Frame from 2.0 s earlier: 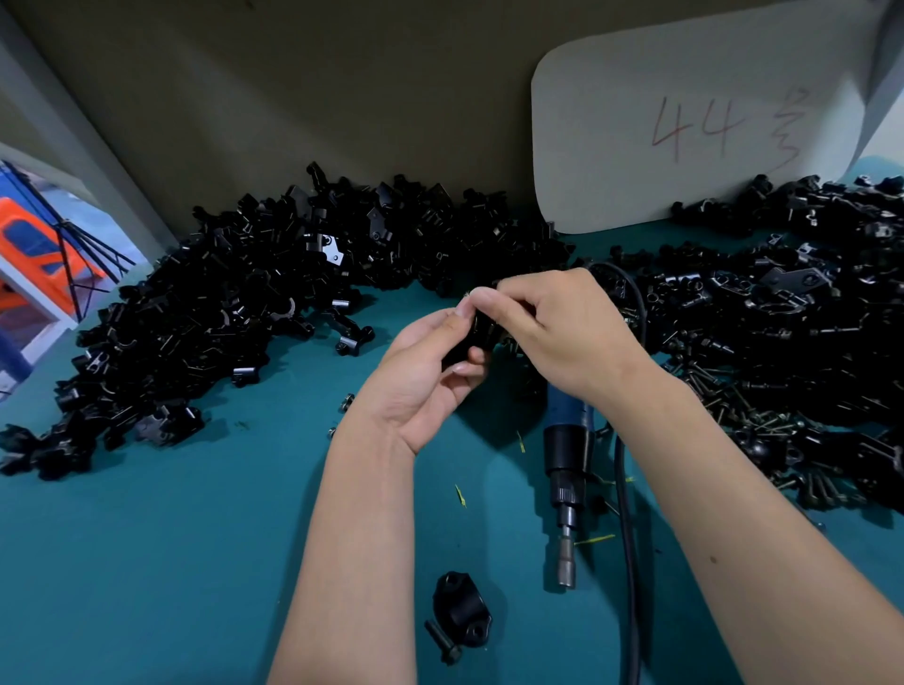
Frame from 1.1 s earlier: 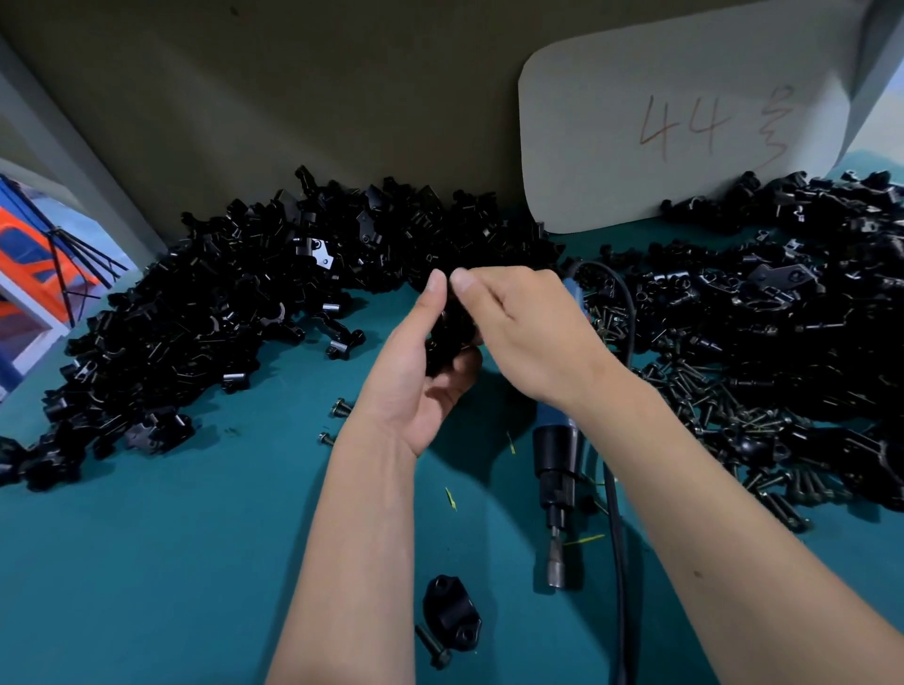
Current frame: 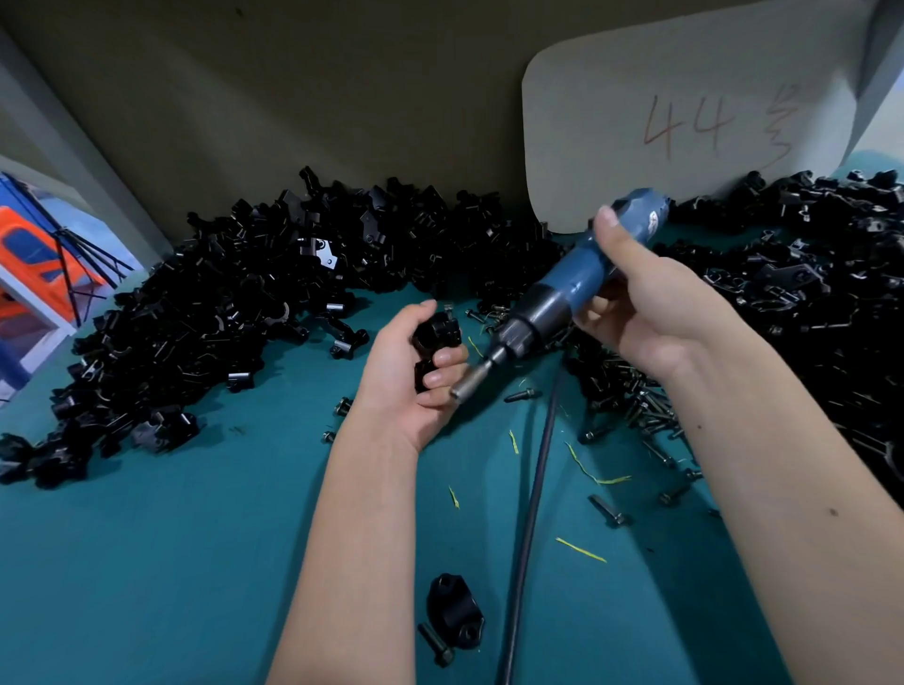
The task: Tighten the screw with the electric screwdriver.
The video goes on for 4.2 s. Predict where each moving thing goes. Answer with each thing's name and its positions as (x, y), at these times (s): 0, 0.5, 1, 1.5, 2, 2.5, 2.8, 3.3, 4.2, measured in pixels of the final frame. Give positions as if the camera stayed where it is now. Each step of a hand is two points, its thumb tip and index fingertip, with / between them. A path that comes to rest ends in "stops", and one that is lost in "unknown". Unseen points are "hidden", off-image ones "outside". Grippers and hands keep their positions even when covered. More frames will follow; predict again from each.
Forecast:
blue electric screwdriver: (576, 280) (625, 279) (627, 294) (632, 290) (631, 281) (630, 279) (625, 276) (624, 277) (653, 265)
black clamp with screws: (435, 347) (434, 390) (432, 395) (432, 393) (437, 394) (439, 394) (437, 394) (435, 391) (459, 402)
left hand: (442, 306)/(435, 341) (449, 368)/(433, 386) (450, 376)/(432, 388) (449, 373)/(432, 386) (455, 370)/(434, 384) (455, 371)/(434, 388) (453, 370)/(431, 387) (453, 370)/(435, 384) (479, 382)/(462, 393)
right hand: (590, 209)/(578, 251) (613, 200)/(619, 234) (614, 232)/(625, 253) (612, 246)/(628, 264) (618, 233)/(633, 256) (614, 231)/(629, 251) (609, 228)/(627, 250) (610, 224)/(628, 247) (671, 180)/(670, 213)

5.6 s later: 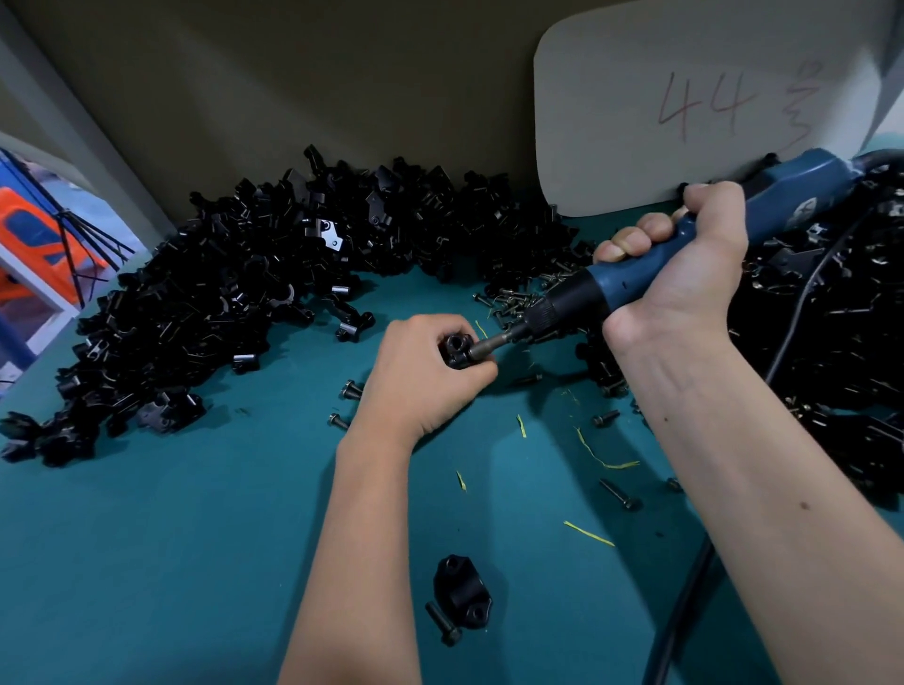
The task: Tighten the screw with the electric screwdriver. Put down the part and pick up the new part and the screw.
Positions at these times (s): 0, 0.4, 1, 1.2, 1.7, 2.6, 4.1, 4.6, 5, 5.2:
blue electric screwdriver: (664, 254) (662, 257) (667, 255) (667, 256) (662, 255) (517, 330) (507, 380) stops
black clamp with screws: (456, 350) (454, 352) (456, 345) (455, 344) (451, 337) (392, 324) hidden hidden hidden hidden
left hand: (487, 358)/(475, 361) (475, 365)/(459, 373) (477, 353)/(448, 365) (476, 350)/(449, 364) (470, 333)/(453, 344) (378, 275)/(392, 325) (678, 233)/(690, 251) (490, 250)/(492, 226) (464, 289)/(445, 275) (452, 282)/(437, 272)
right hand: (666, 194)/(678, 227) (652, 200)/(664, 230) (658, 202)/(673, 228) (657, 203)/(671, 230) (660, 193)/(666, 220) (494, 303)/(544, 284) (750, 181)/(750, 177) (652, 237)/(635, 225) (582, 225)/(591, 212) (594, 226)/(600, 211)

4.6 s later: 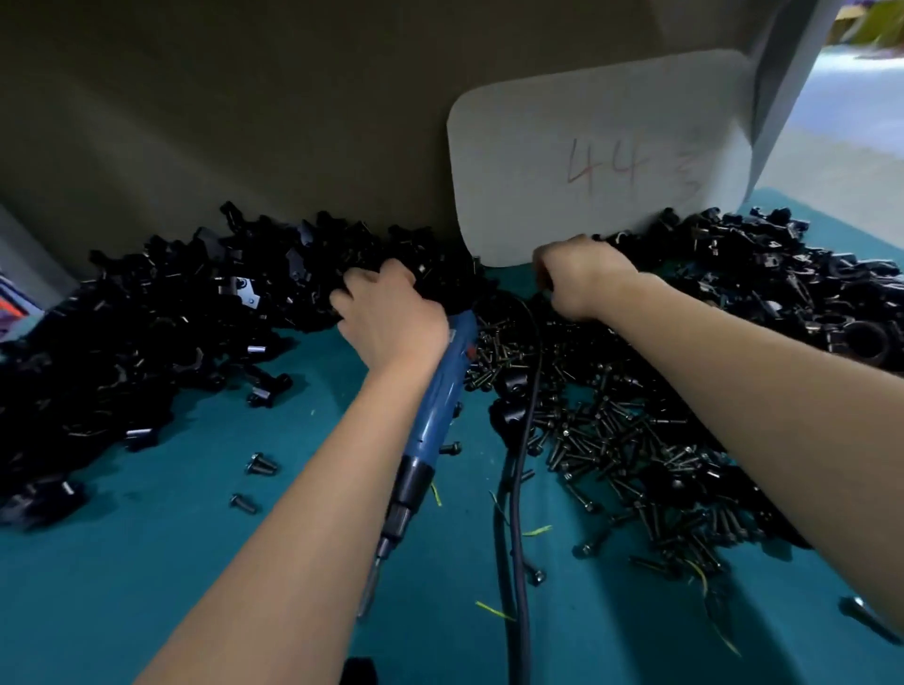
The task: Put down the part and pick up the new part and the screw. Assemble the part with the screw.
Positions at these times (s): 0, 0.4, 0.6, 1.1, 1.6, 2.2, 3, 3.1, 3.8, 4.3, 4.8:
black clamp half: hidden hidden (347, 333) (393, 355) (419, 339) (456, 336) (455, 363) (455, 362) (469, 334) (467, 333) (450, 330)
black curved clamp bracket: hidden (505, 286) (497, 301) (493, 309) (521, 305) (528, 324) (479, 347) (479, 352) (482, 338) (479, 336) (464, 334)
left hand: (406, 307)/(408, 282) (384, 346)/(363, 333) (367, 341)/(353, 331) (404, 357)/(399, 319) (426, 338)/(421, 323) (441, 351)/(431, 299) (484, 376)/(470, 338) (480, 372)/(471, 329) (475, 347)/(470, 320) (477, 345)/(467, 319) (462, 337)/(454, 317)
right hand: (563, 289)/(548, 277) (490, 284)/(496, 271) (496, 286)/(501, 272) (497, 299)/(492, 290) (528, 318)/(508, 280) (533, 278)/(501, 327) (467, 336)/(491, 344) (469, 337)/(490, 341) (491, 356)/(483, 328) (571, 445)/(584, 420) (551, 400)/(559, 400)

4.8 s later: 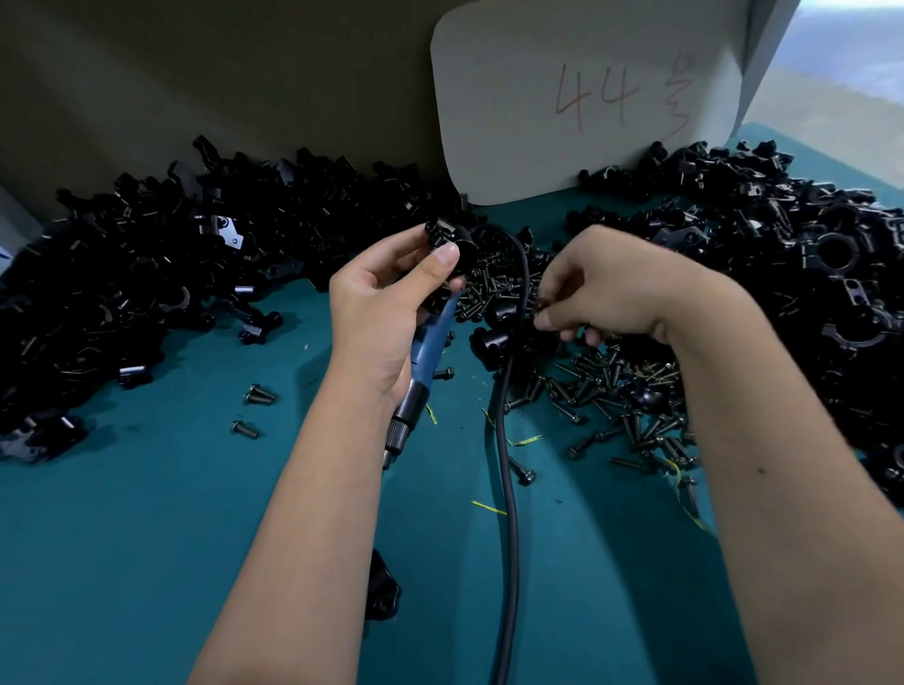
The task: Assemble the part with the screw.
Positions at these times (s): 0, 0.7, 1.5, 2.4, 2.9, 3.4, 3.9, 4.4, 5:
black clamp half: (444, 251) (424, 257) (430, 270) (407, 287) (390, 293) stops
black curved clamp bracket: (458, 256) (438, 264) (442, 276) (422, 283) (405, 287) stops
metal screw: (538, 311) (499, 240) (431, 259) (406, 245) (385, 248) hidden hidden hidden hidden
left hand: (455, 260)/(447, 237) (430, 269)/(421, 243) (444, 280)/(430, 249) (409, 268)/(412, 264) (389, 257)/(425, 261) (392, 244)/(410, 245) (394, 241)/(414, 252) (386, 242)/(397, 264) (384, 248)/(412, 258)
right hand: (541, 324)/(550, 323) (501, 233)/(511, 252) (438, 245)/(447, 254) (436, 247)/(449, 257) (429, 252)/(411, 249) (421, 253)/(404, 255) (412, 238)/(415, 260) (401, 249)/(412, 267) (405, 238)/(430, 274)

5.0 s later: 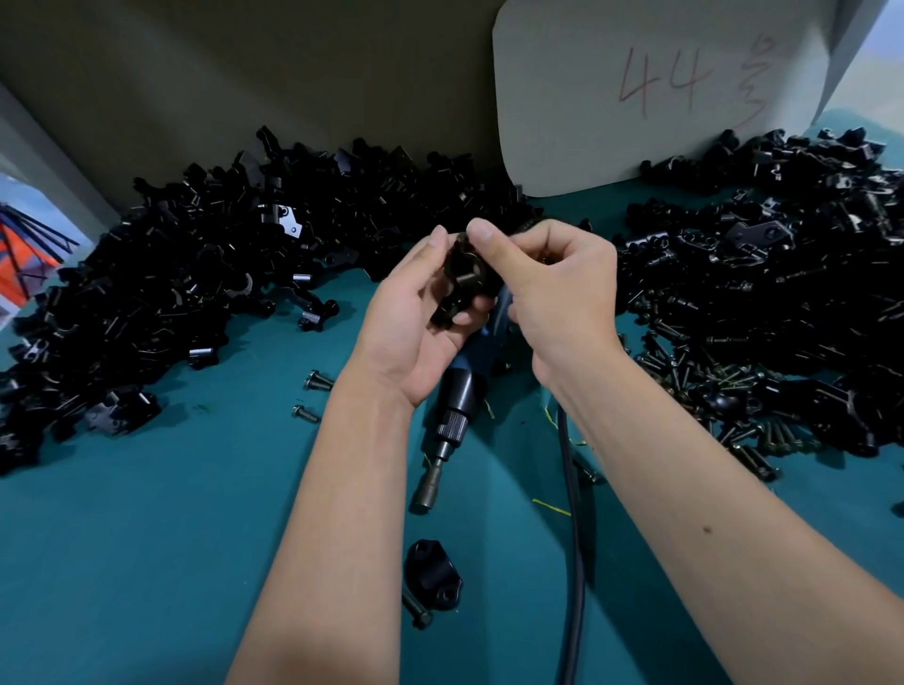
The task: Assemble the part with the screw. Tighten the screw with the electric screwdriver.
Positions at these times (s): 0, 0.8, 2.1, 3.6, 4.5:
blue electric screwdriver: (468, 370) (468, 370) (612, 216) (649, 232) (667, 221)
black clamp half: (458, 285) (485, 280) (412, 321) (442, 369) (451, 364)
black curved clamp bracket: (470, 278) (494, 280) (420, 315) (451, 365) (458, 361)
left hand: (450, 238)/(479, 249) (484, 254)/(495, 250) (410, 290)/(416, 308) (463, 346)/(461, 356) (469, 336)/(469, 355)
right hand: (474, 228)/(498, 265) (495, 219)/(515, 277) (622, 153)/(589, 175) (632, 176)/(648, 193) (646, 166)/(667, 184)

